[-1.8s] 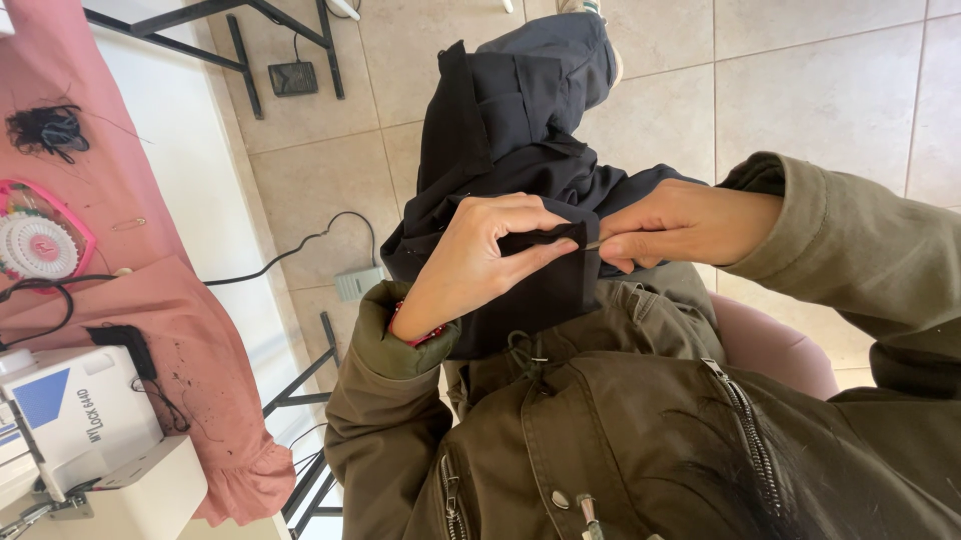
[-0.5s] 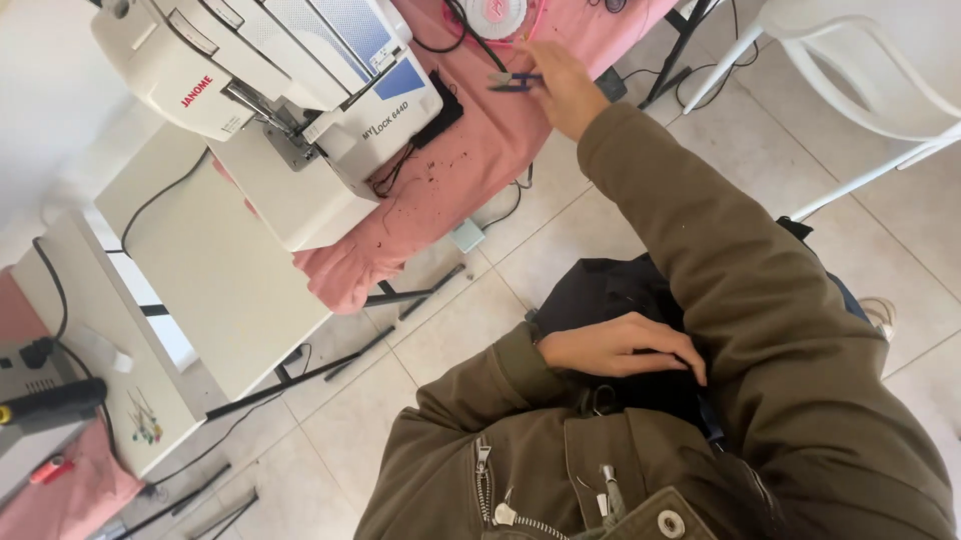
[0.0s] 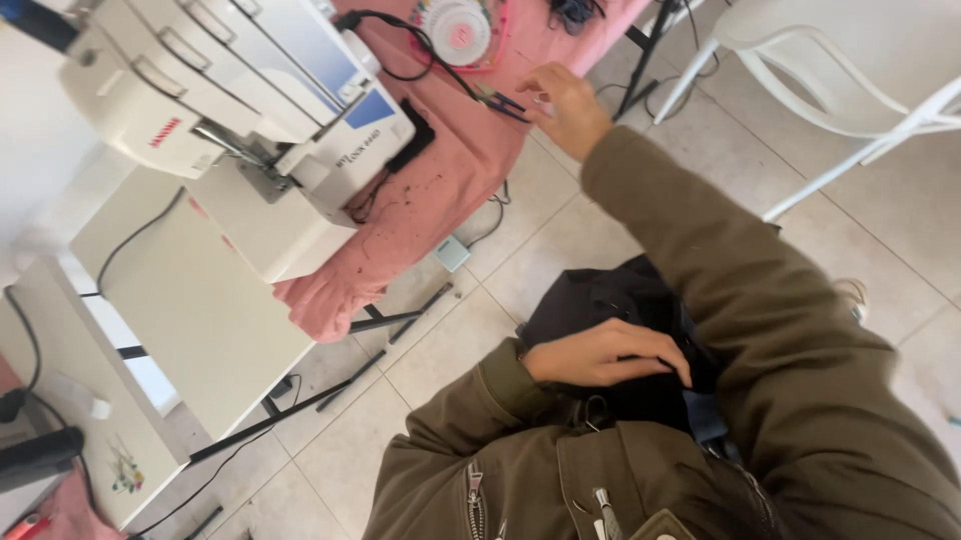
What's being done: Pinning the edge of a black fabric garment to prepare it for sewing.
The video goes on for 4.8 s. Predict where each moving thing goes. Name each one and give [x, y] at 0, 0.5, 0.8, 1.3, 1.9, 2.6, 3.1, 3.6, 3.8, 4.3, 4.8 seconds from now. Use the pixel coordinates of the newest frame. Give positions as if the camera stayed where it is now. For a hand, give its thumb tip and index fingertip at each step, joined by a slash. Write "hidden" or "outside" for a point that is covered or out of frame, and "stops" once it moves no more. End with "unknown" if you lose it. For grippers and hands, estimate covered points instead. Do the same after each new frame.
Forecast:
black fabric garment: [616, 330] [754, 371] [848, 448] outside outside [874, 523] [880, 525] [877, 523] [874, 522] [895, 536] outside
left hand: [664, 370]/[684, 375] [844, 353]/[883, 336] [907, 446]/[915, 416] outside [941, 508]/[871, 483] outside outside outside outside outside outside
right hand: [530, 115]/[529, 88] [819, 382]/[805, 372] [923, 493]/[933, 479] outside outside outside outside outside/[934, 535] outside/[916, 538] outside outside

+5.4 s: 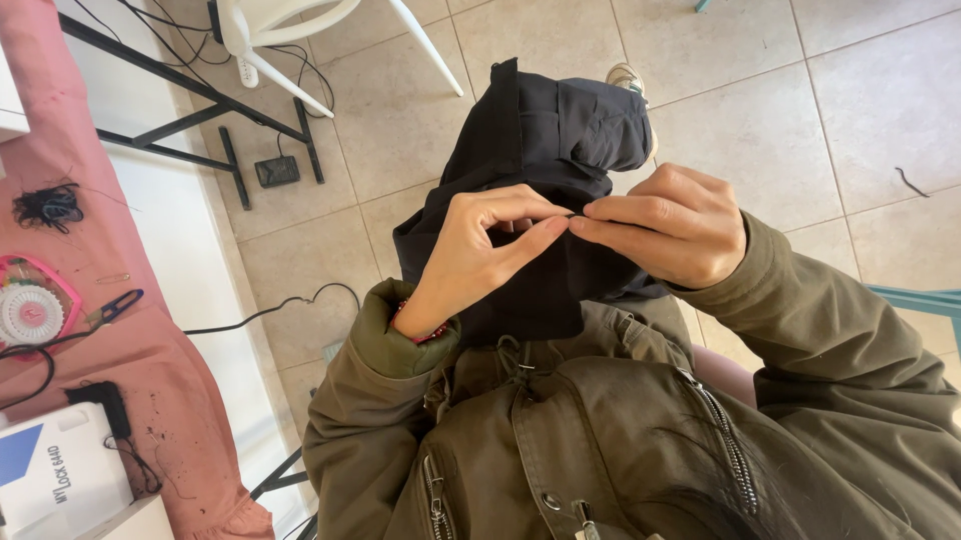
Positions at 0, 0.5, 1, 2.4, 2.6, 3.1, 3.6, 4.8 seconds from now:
black fabric garment: [533, 247] [537, 243] [538, 224] [533, 241] [531, 241] [529, 243] [535, 244] [523, 232]
left hand: [559, 228]/[569, 218] [561, 220]/[567, 202] [549, 231]/[574, 212] [471, 231]/[473, 204] [500, 255]/[484, 194] [580, 243]/[575, 241] [544, 255]/[539, 254] [448, 246]/[437, 251]
right hand: [602, 223]/[583, 217] [580, 233]/[575, 208] [585, 248]/[577, 225] [622, 225]/[616, 207] [620, 228]/[611, 206] [595, 252]/[592, 231] [613, 280]/[615, 251] [624, 206]/[629, 200]

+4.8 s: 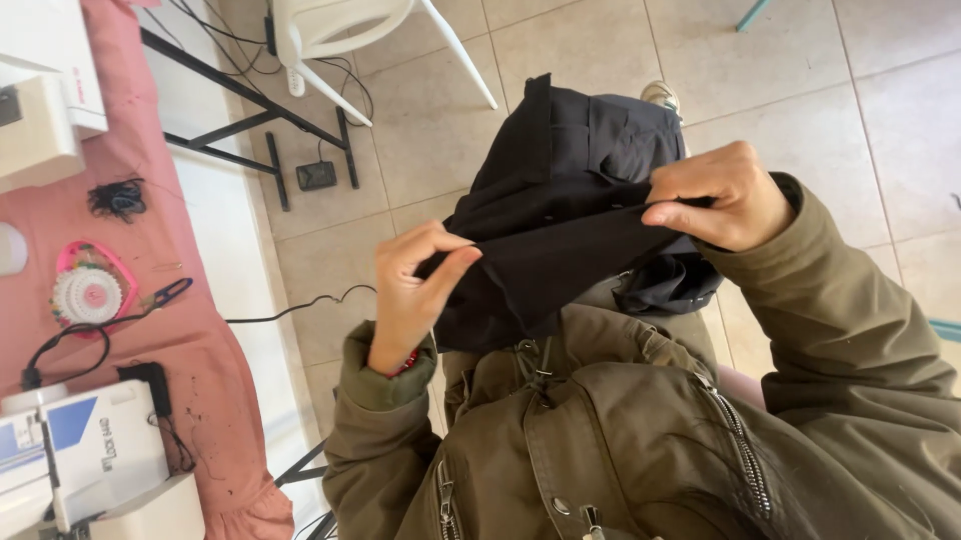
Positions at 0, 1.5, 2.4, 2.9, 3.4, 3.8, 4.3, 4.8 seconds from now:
left hand: [476, 250]/[465, 254] [523, 239]/[521, 237] [556, 240]/[555, 235] [546, 229]/[550, 240] [544, 238]/[551, 238] [543, 237]/[549, 237] [541, 244]/[544, 237] [512, 266]/[512, 255]
right hand: [650, 219]/[655, 214] [575, 236]/[571, 222] [576, 245]/[570, 216] [576, 237]/[559, 226] [574, 246]/[556, 244] [577, 252]/[557, 245] [580, 247]/[559, 237] [614, 214]/[608, 209]

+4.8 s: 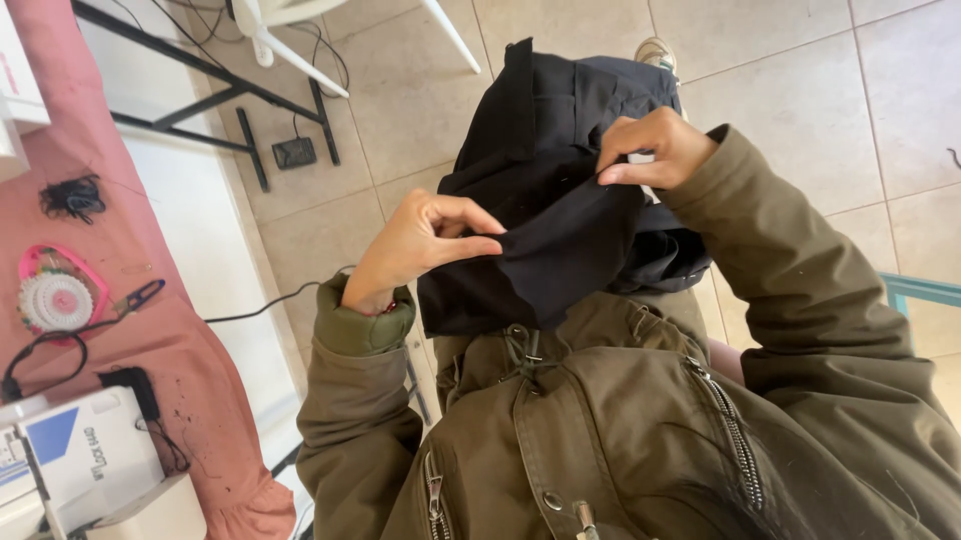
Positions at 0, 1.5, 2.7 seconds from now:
black fabric garment: [541, 225] [596, 78] [644, 23]
left hand: [498, 247]/[498, 235] [577, 66]/[577, 64] [618, 25]/[618, 22]
right hand: [605, 185]/[599, 179] outside outside

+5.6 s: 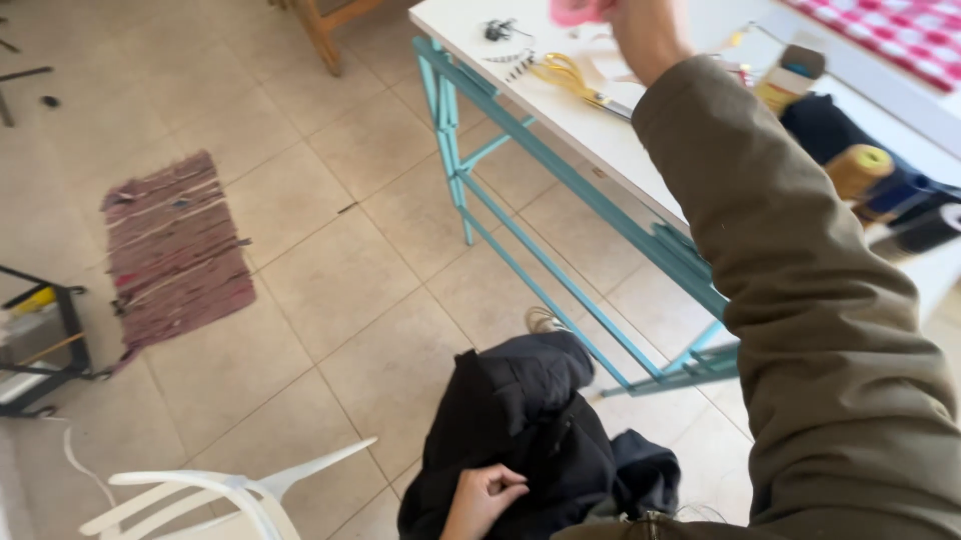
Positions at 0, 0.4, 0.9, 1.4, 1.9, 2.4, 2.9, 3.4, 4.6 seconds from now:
black fabric garment: [518, 450] [527, 473] [528, 468] [527, 472] [522, 472] [525, 485] [539, 480] [531, 478] [522, 486]
small pink pin container: [578, 8] [769, 256] [851, 273] [845, 273] [845, 273] [845, 273] hidden hidden hidden
left hand: [526, 488]/[523, 482] [518, 489]/[516, 486] [517, 487]/[517, 480] [518, 488]/[518, 482] [517, 489]/[517, 481] [521, 484]/[520, 477] [504, 479]/[500, 474] [486, 463]/[478, 460] outside
right hand: [603, 19]/[604, 25] [795, 276]/[796, 265] [891, 267]/[885, 265] [848, 259]/[846, 254] [861, 250]/[870, 252] [885, 252]/[885, 248] [680, 436]/[673, 422] outside outside

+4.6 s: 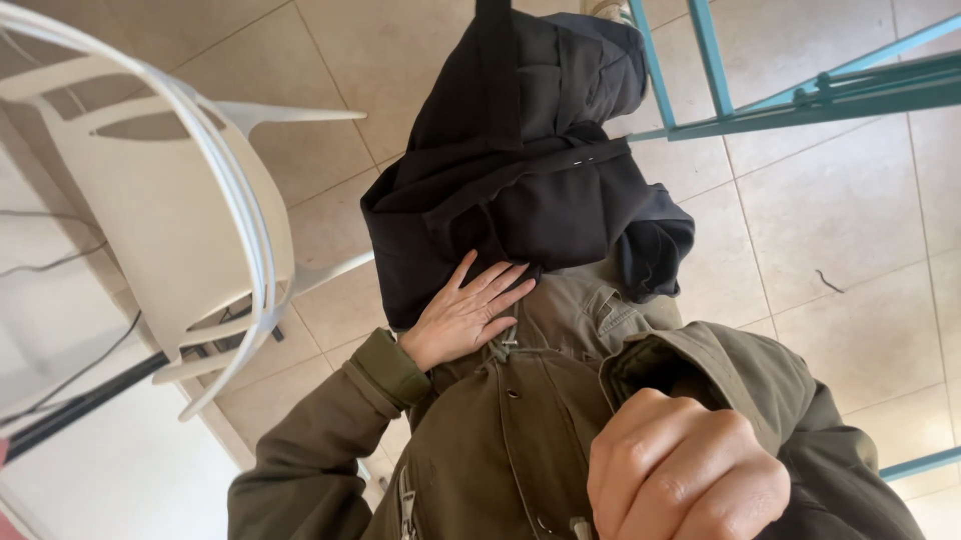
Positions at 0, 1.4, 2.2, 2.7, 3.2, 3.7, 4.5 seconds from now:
black fabric garment: [510, 202] [483, 203] [474, 220] [475, 223] [475, 224] [509, 205] [519, 205]
left hand: [517, 326]/[534, 282] [471, 195]/[459, 182] [463, 207]/[478, 190] [474, 201]/[478, 201] [479, 209]/[481, 200] [486, 230]/[483, 196] [476, 224]/[469, 196]
right hand: outside [489, 195]/[484, 175] [502, 211]/[485, 196] [497, 214]/[488, 208] [497, 212]/[485, 205] [582, 141]/[577, 141] [589, 164]/[595, 153]

